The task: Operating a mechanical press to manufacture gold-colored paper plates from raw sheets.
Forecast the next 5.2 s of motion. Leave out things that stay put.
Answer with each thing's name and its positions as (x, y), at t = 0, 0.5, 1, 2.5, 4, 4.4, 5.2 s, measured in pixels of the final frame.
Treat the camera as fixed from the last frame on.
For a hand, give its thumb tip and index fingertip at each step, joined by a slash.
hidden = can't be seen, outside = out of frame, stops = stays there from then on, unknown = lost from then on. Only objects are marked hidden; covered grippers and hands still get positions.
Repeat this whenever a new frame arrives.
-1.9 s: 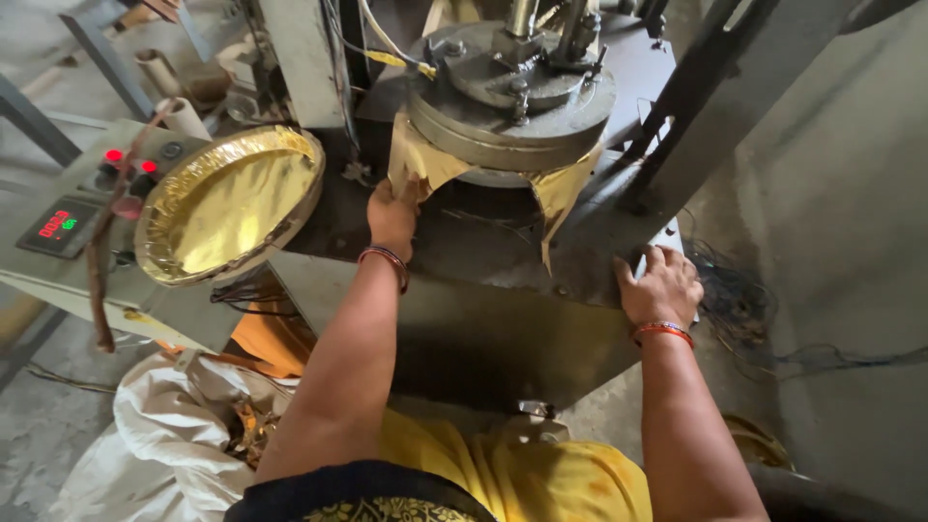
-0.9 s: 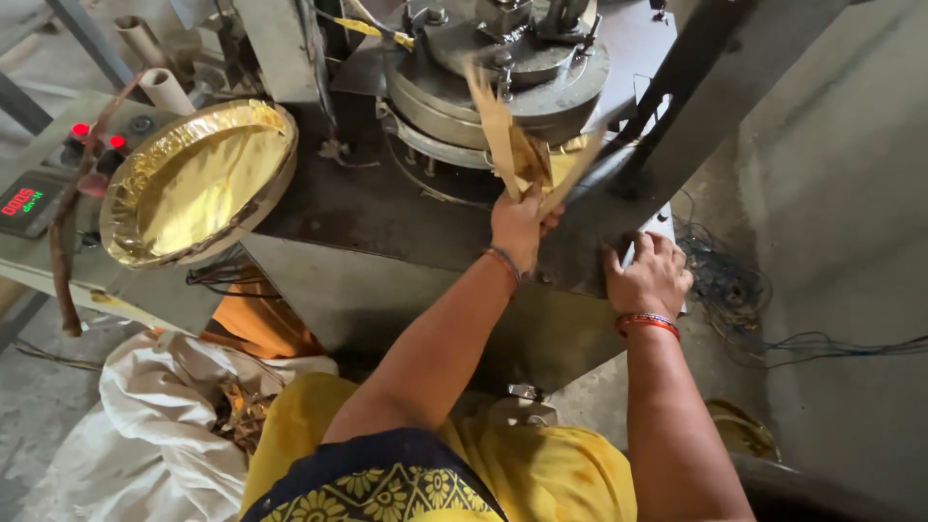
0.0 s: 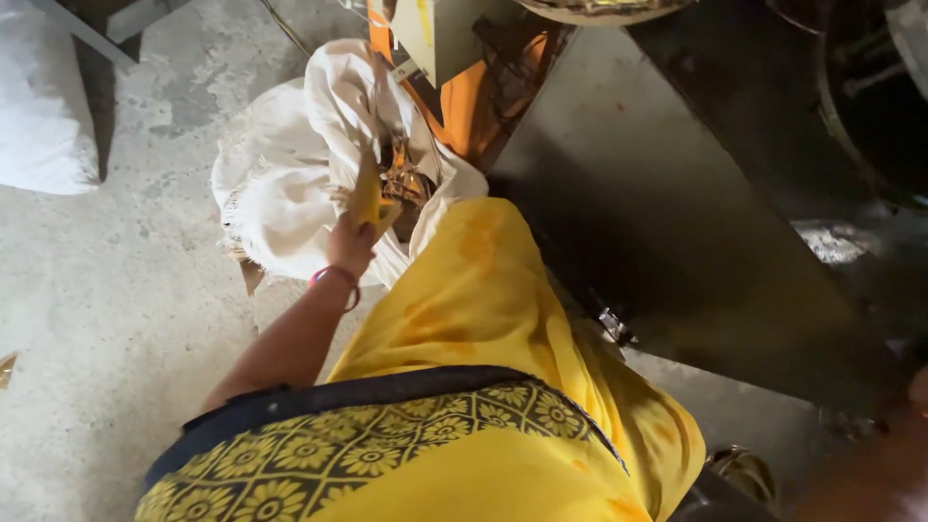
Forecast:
gold foil paper sheet: (368, 196) (403, 177) (423, 158) hidden hidden hidden hidden
left hand: (372, 221)/(362, 214) (421, 222)/(394, 219) (453, 222)/(447, 220) outside (668, 74)/(680, 11) (811, 49)/(779, 47) (778, 60)/(767, 58)

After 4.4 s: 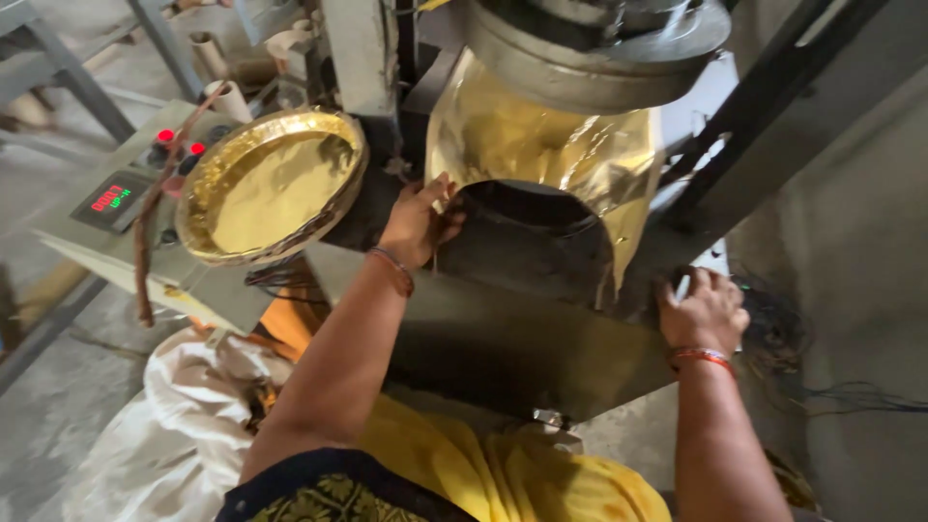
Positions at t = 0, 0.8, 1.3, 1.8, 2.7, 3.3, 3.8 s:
gold foil paper sheet: (539, 142) (538, 146) (535, 138) (533, 146) (530, 167) (467, 157) (460, 174)
left hand: (443, 177)/(437, 179) (438, 188)/(435, 188) (436, 184)/(434, 184) (434, 182)/(432, 183) (432, 184)/(433, 185) (450, 165)/(450, 175) (455, 205)/(454, 206)

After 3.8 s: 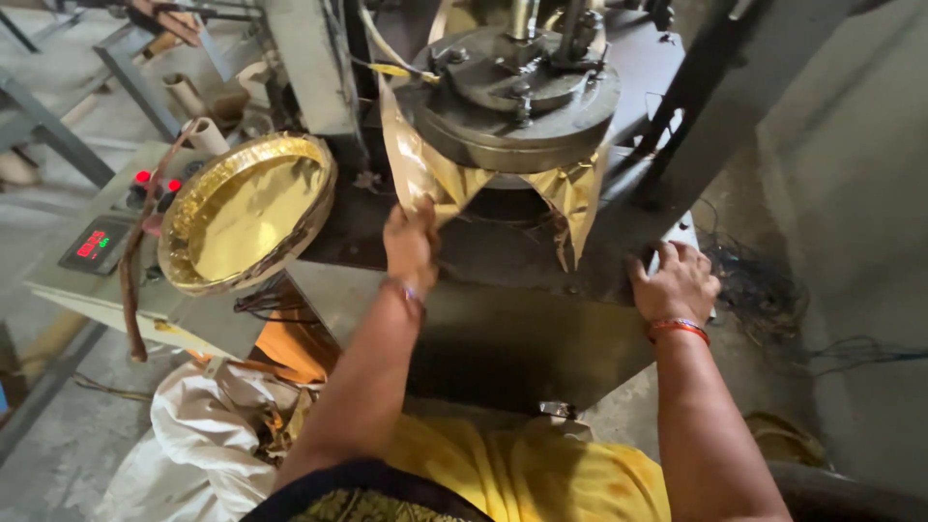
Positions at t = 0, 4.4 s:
left hand: (431, 204)/(430, 205) (343, 351)/(324, 345)

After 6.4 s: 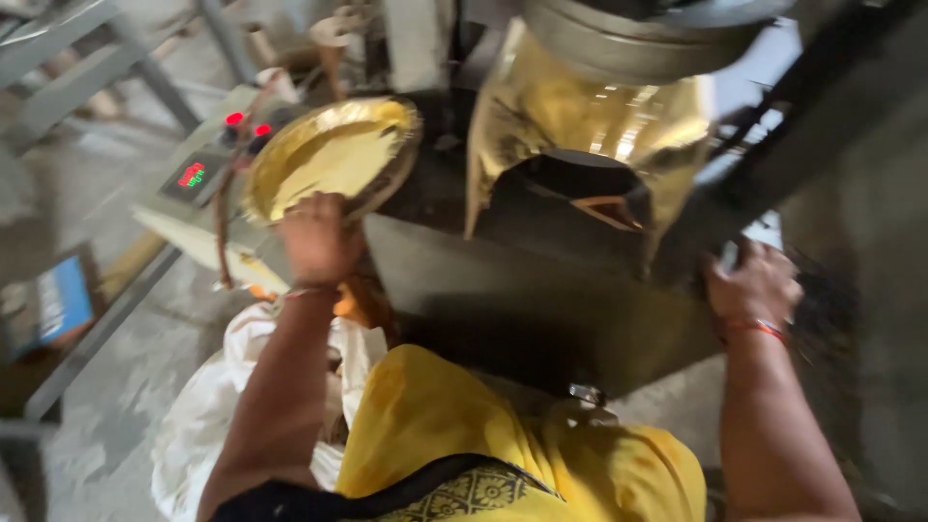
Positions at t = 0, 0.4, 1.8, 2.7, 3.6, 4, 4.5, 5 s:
gold foil paper sheet: (592, 116) (592, 116) hidden (515, 128) (510, 129) (517, 125) (515, 124) (522, 147)
stack of gold paper plates: (334, 164) (453, 312) outside hidden hidden hidden hidden hidden
gold paper plate: (334, 160) (427, 304) hidden hidden hidden hidden hidden hidden
left hand: (360, 224)/(338, 197) (384, 370)/(388, 320) (431, 322)/(430, 299) (501, 149)/(497, 153) (503, 138)/(497, 137) (503, 136)/(498, 135) (501, 133)/(497, 135) (503, 165)/(501, 159)
right hand: (704, 256)/(744, 237) (591, 416)/(636, 345) outside (685, 242)/(688, 234) (664, 169)/(669, 168) (651, 148)/(639, 151) (648, 173)/(647, 174) (569, 225)/(581, 217)

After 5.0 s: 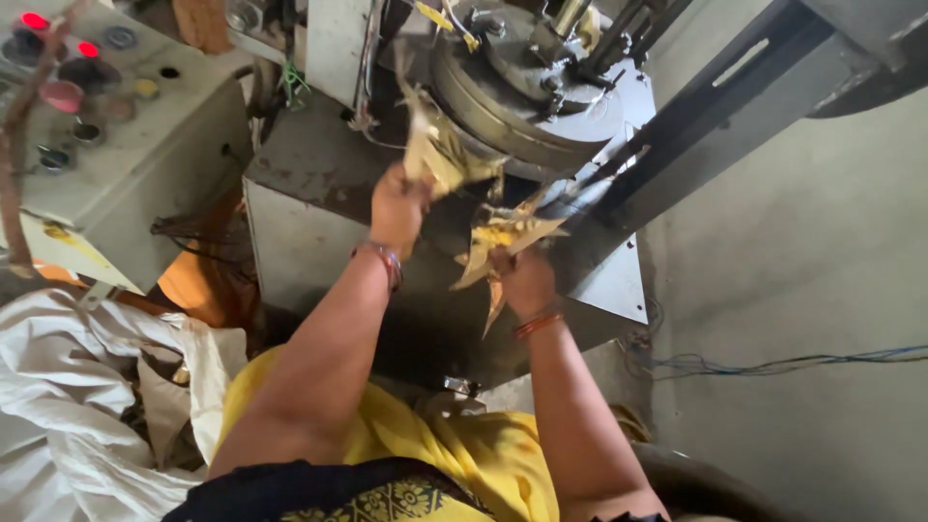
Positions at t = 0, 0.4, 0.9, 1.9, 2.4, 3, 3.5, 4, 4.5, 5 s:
gold foil paper sheet: (442, 157) (412, 282) (80, 409) hidden hidden hidden hidden hidden hidden hidden
gold paper plate: hidden hidden hidden hidden (578, 141) (533, 273) (130, 163) (268, 141) (269, 158) (269, 158)
left hand: (434, 182)/(431, 175) (403, 299)/(409, 293) (125, 412)/(106, 413) (309, 291)/(309, 277) (562, 204)/(564, 159) (451, 305)/(453, 296) outside (339, 194)/(346, 180) (446, 183)/(427, 162) (447, 170)/(440, 172)
right hand: (492, 247)/(503, 239) (415, 310)/(424, 289) (434, 403)/(431, 377) (644, 285)/(666, 278) (620, 285)/(653, 273) (618, 278)/(649, 267) (611, 276)/(635, 266) (617, 280)/(647, 270) stops

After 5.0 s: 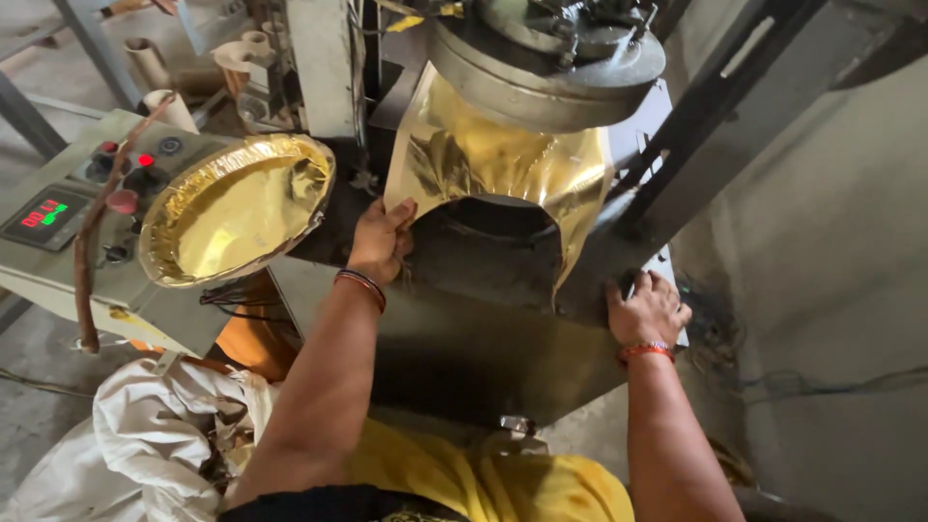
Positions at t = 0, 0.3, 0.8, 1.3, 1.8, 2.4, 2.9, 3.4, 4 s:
gold foil paper sheet: (500, 157) (497, 162) (498, 160) (495, 167) (494, 170) (491, 177) (426, 178) (434, 195) (546, 189)
left hand: (409, 199)/(406, 202) (406, 209)/(404, 210) (406, 204)/(403, 206) (403, 204)/(399, 209) (401, 202)/(400, 203) (409, 204)/(404, 205) (422, 194)/(416, 198) (434, 224)/(434, 222) (555, 219)/(548, 219)

